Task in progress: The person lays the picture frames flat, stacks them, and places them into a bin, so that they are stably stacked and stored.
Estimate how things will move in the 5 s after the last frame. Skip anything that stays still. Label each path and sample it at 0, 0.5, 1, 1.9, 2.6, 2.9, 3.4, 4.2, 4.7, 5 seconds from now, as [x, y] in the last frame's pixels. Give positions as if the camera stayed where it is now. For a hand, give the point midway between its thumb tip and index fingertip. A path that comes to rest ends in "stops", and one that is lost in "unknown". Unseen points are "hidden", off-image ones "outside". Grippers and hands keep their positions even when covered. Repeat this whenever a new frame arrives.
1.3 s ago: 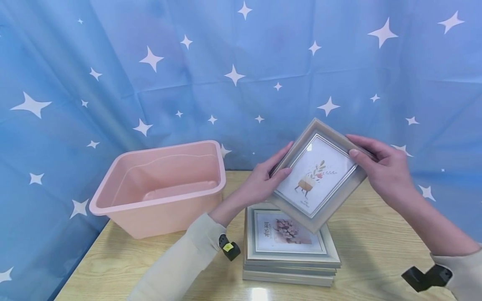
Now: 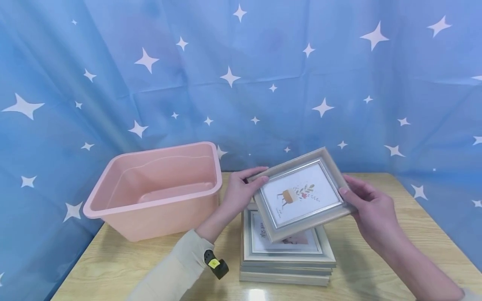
silver picture frame with deer print: [300, 194] [291, 217] [286, 225] stops
left hand: [274, 173] [270, 188] [268, 197] [269, 199] [269, 199] [268, 195] [262, 173] [148, 158] [95, 186] [105, 183]
right hand: [346, 183] [337, 220] [334, 230] [335, 229] [335, 229] [334, 226] [323, 188] [239, 150] [213, 163] [216, 164]

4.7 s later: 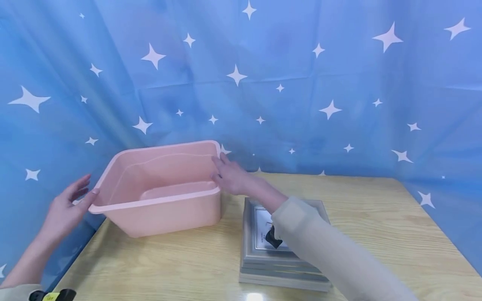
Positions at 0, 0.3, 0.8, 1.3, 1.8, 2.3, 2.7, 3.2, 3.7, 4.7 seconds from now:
pink plastic bin: [161, 189] [162, 189] [173, 183] [185, 179] [206, 175] [224, 174] [237, 173] [260, 172] [276, 172] [283, 171]
left hand: [98, 181] [109, 179] [119, 175] [135, 171] [158, 165] [178, 161] [191, 159] [213, 156] [230, 156] [254, 215]
right hand: [217, 163] [220, 164] [228, 158] [240, 155] [258, 152] [277, 152] [291, 154] [313, 156] [332, 156] [338, 226]

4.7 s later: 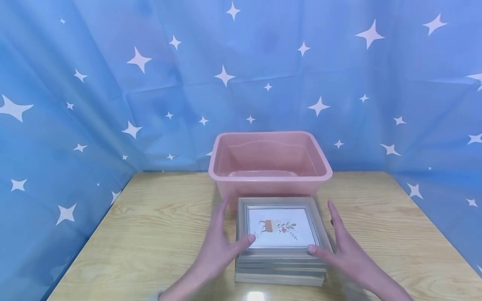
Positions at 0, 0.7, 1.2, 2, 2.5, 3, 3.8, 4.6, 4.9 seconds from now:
silver picture frame with deer print: [281, 227] [281, 228] [280, 227] [279, 233] [280, 237] [281, 217] [280, 174] [273, 121] [267, 122]
stack of silver picture frames: [281, 271] [281, 271] [280, 271] [280, 275] [280, 281] [281, 263] [281, 222] [274, 161] [269, 158]
left hand: [245, 215] [253, 223] [254, 222] [250, 230] [249, 235] [244, 217] [241, 172] [242, 116] [242, 117]
right hand: [327, 221] [317, 222] [316, 222] [318, 228] [322, 233] [331, 220] [332, 175] [314, 115] [305, 114]

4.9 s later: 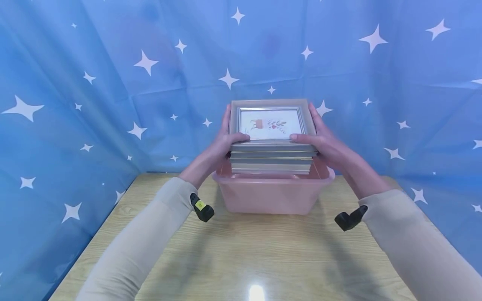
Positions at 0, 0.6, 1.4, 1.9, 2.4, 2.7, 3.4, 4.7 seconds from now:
silver picture frame with deer print: [270, 125] [269, 134] [269, 138] stops
stack of silver picture frames: [271, 160] [269, 164] [270, 167] [270, 167] [269, 165] [270, 167] [270, 170] [268, 172]
left hand: [245, 119] [248, 131] [249, 133] stops
right hand: [307, 117] [302, 127] [300, 133] [299, 133] [299, 130] [300, 133] [299, 138] [298, 137]

